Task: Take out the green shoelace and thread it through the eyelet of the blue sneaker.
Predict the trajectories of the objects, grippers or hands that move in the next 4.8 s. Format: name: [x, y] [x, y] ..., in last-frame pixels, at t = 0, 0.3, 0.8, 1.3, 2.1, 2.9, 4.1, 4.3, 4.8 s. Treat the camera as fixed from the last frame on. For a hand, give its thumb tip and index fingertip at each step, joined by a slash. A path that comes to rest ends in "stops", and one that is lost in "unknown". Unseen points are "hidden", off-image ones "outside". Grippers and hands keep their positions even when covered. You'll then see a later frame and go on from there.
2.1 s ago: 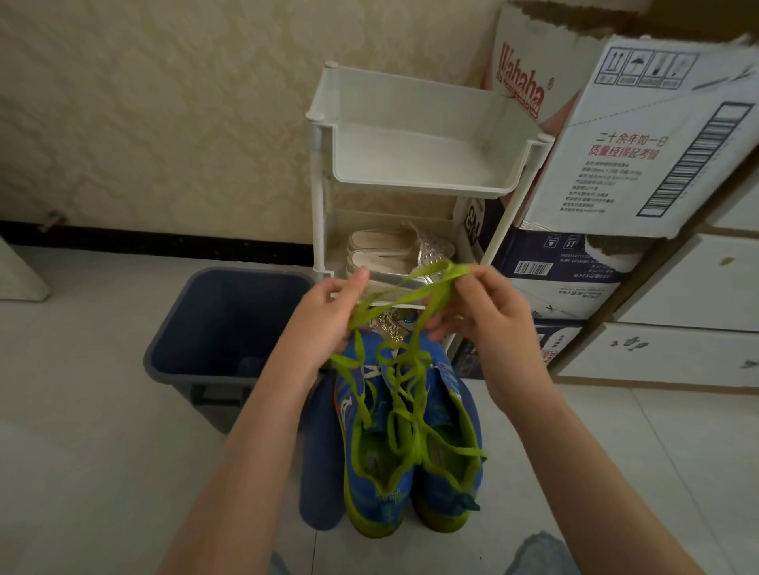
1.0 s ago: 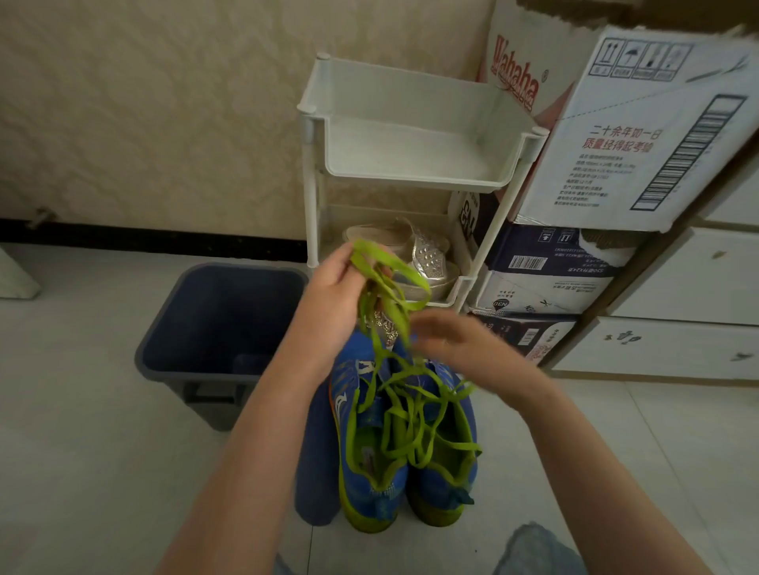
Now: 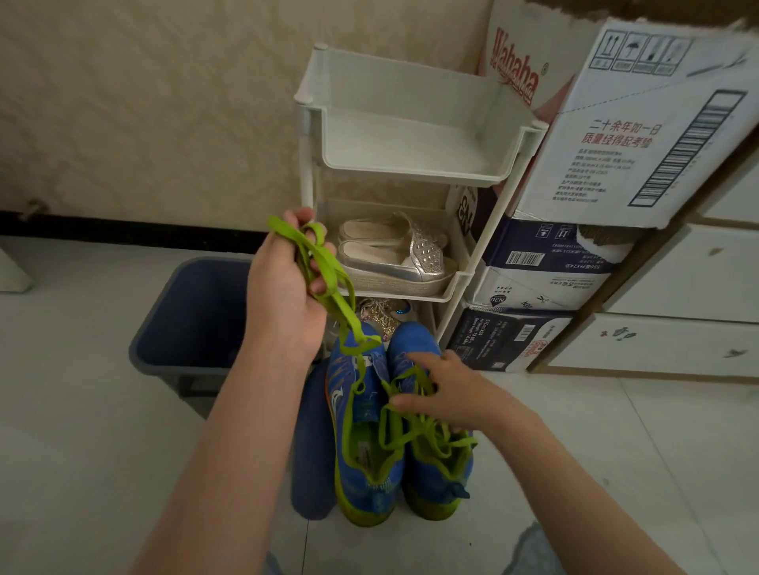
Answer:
green shoelace: [330, 275] [337, 285] [347, 292] [366, 307] [397, 340] [438, 333] [415, 384] [417, 385] [409, 385]
green shoelace: [425, 429] [401, 425] [447, 437] [450, 443] [426, 426] stops
left hand: [295, 215]/[316, 218] [306, 221]/[329, 225] [318, 224]/[342, 228] [347, 247]/[371, 249] [398, 314]/[411, 274] [391, 318]/[391, 303] [367, 339]/[353, 322] [368, 334]/[364, 322] [356, 357]/[358, 349]
right hand: [391, 405]/[404, 353] [405, 411]/[406, 390] [443, 417]/[455, 411] [432, 412]/[406, 402] [434, 277]/[380, 320] [423, 314]/[432, 323] [372, 342]/[372, 343] [378, 339]/[381, 342] [382, 349]/[387, 350]

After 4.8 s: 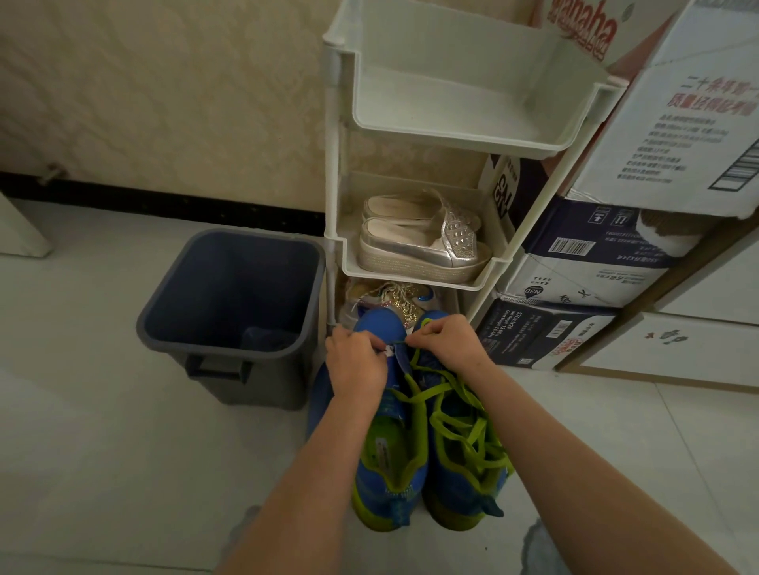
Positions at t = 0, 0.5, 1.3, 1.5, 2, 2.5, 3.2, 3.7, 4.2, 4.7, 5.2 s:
green shoelace: [433, 379] [433, 378] [432, 384] [431, 384] [437, 385] [458, 355] stops
left hand: [376, 346]/[379, 337] [384, 352]/[390, 343] [383, 350]/[380, 335] [385, 344]/[385, 337] [369, 336]/[369, 338] [361, 330]/[367, 332] [369, 343]/[365, 343] [359, 339]/[365, 352] [359, 339]/[356, 342] [353, 339]/[353, 341] [359, 336]/[356, 341]
right hand: [406, 338]/[410, 340] [413, 336]/[418, 349] [406, 342]/[408, 358] [412, 342]/[411, 355] [398, 330]/[391, 324] [373, 335]/[373, 337] [385, 342]/[384, 339] [378, 345]/[375, 343] [384, 341]/[377, 340] [385, 338]/[385, 342] [382, 340]/[378, 341]

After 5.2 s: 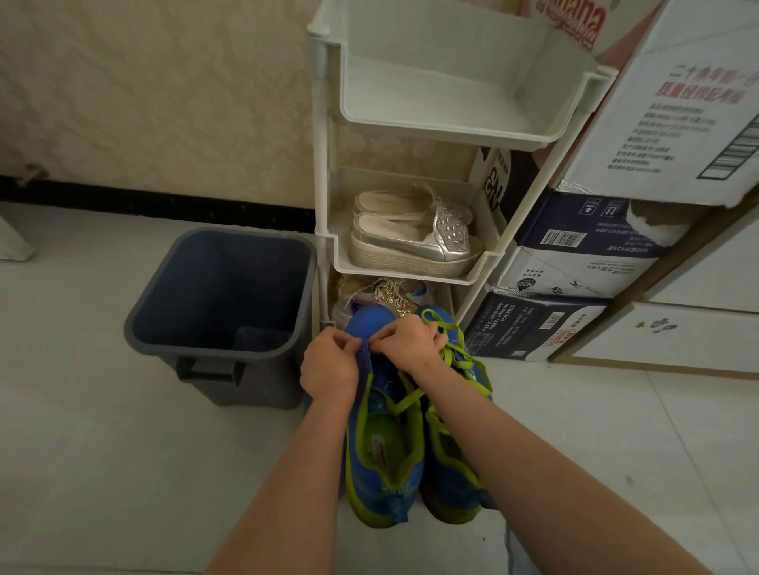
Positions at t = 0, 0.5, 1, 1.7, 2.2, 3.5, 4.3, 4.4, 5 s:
green shoelace: [453, 356] [413, 369] [413, 371] [413, 378] [412, 382] [412, 383] [413, 373] stops
left hand: [353, 333]/[350, 339] [310, 321]/[315, 325] [351, 342]/[348, 337] [348, 337]/[353, 307] [355, 338]/[358, 337] [346, 333]/[340, 343] [338, 331]/[331, 339] [324, 328]/[319, 336] [345, 334]/[340, 340]
right hand: [375, 337]/[371, 338] [404, 329]/[401, 331] [409, 336]/[397, 330] [403, 329]/[399, 333] [406, 328]/[403, 331] [396, 327]/[404, 334] [390, 334]/[400, 341] [399, 332]/[401, 341] [398, 330]/[399, 333]

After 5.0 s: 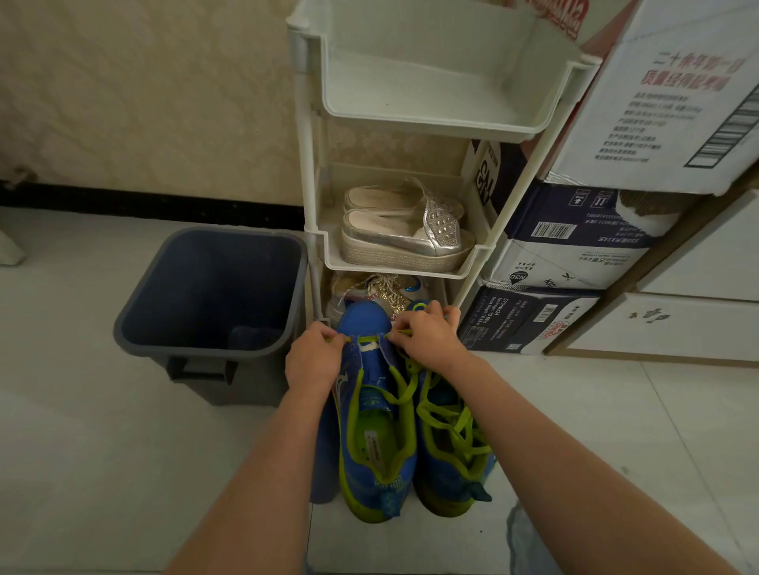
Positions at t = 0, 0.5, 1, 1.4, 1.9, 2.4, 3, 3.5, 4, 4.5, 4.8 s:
green shoelace: [406, 368] [402, 365] [402, 364] [400, 360] [401, 361] [403, 365] [399, 370] [400, 369] [402, 367] [398, 347] [396, 346]
left hand: [337, 331]/[332, 337] [300, 325]/[296, 334] [326, 328]/[322, 336] [313, 318]/[318, 328] [306, 328]/[317, 339] [353, 332]/[345, 334] [326, 333]/[330, 353] [331, 324]/[331, 332] [328, 326]/[327, 345] [320, 328]/[325, 345] [317, 333]/[320, 345]

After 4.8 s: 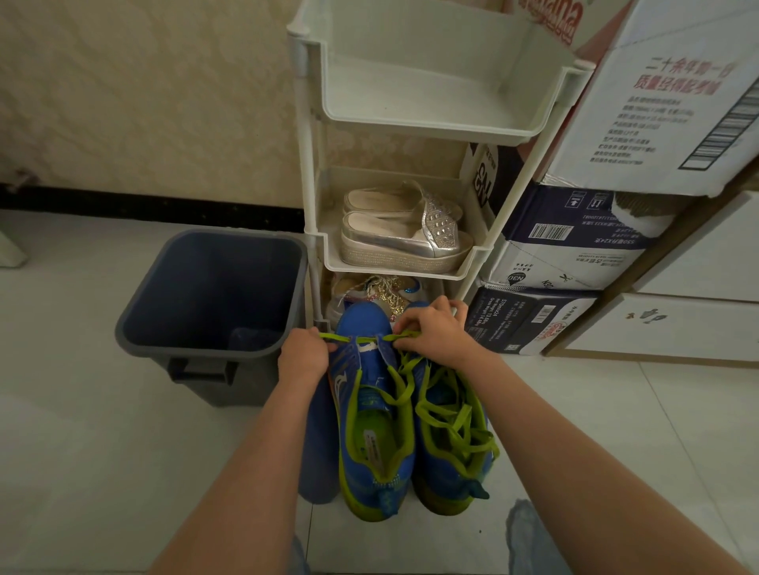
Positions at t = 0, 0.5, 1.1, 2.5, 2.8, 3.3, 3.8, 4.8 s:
green shoelace: [395, 346] [400, 366] [401, 364] [401, 326] [412, 307] [426, 272] [447, 291] [405, 329]
left hand: [317, 333]/[320, 345] [322, 331]/[326, 339] [338, 336]/[340, 349] [328, 337]/[325, 350] [334, 340]/[326, 354] [335, 332]/[337, 340] [330, 293]/[334, 299] [334, 331]/[344, 319]
right hand: [388, 334]/[392, 325] [391, 328]/[386, 325] [391, 328]/[392, 336] [446, 280]/[451, 308] [440, 267]/[428, 290] [483, 169]/[447, 189] [505, 163]/[494, 161] [457, 289]/[438, 277]

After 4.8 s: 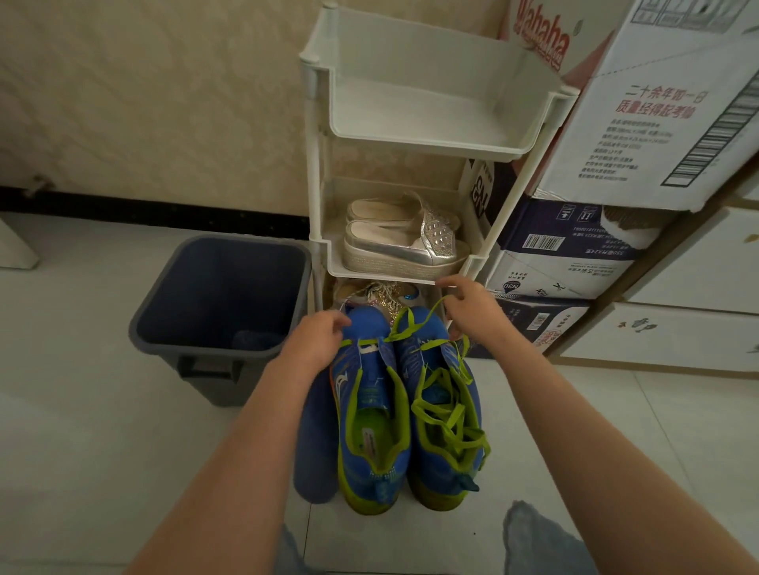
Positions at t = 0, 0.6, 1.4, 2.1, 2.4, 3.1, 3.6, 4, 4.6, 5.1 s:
green shoelace: [403, 332] [387, 338] [377, 341] [376, 341] [375, 342] [374, 341] [389, 340] [421, 291] [414, 291] [401, 339]
left hand: [336, 333]/[345, 322] [342, 337]/[340, 340] [323, 318]/[323, 316] [343, 335]/[343, 339] [337, 336]/[337, 346] [324, 342]/[328, 334] [328, 321]/[329, 323] [425, 282]/[437, 291] [353, 283]/[364, 305] [396, 285]/[402, 304]
right hand: [453, 295]/[435, 283] [395, 322]/[387, 321] [384, 335]/[381, 323] [383, 334]/[389, 329] [390, 330]/[395, 339] [387, 329]/[395, 332] [399, 310]/[398, 311] [427, 229]/[411, 219] [505, 277]/[500, 265] [367, 255]/[354, 291]

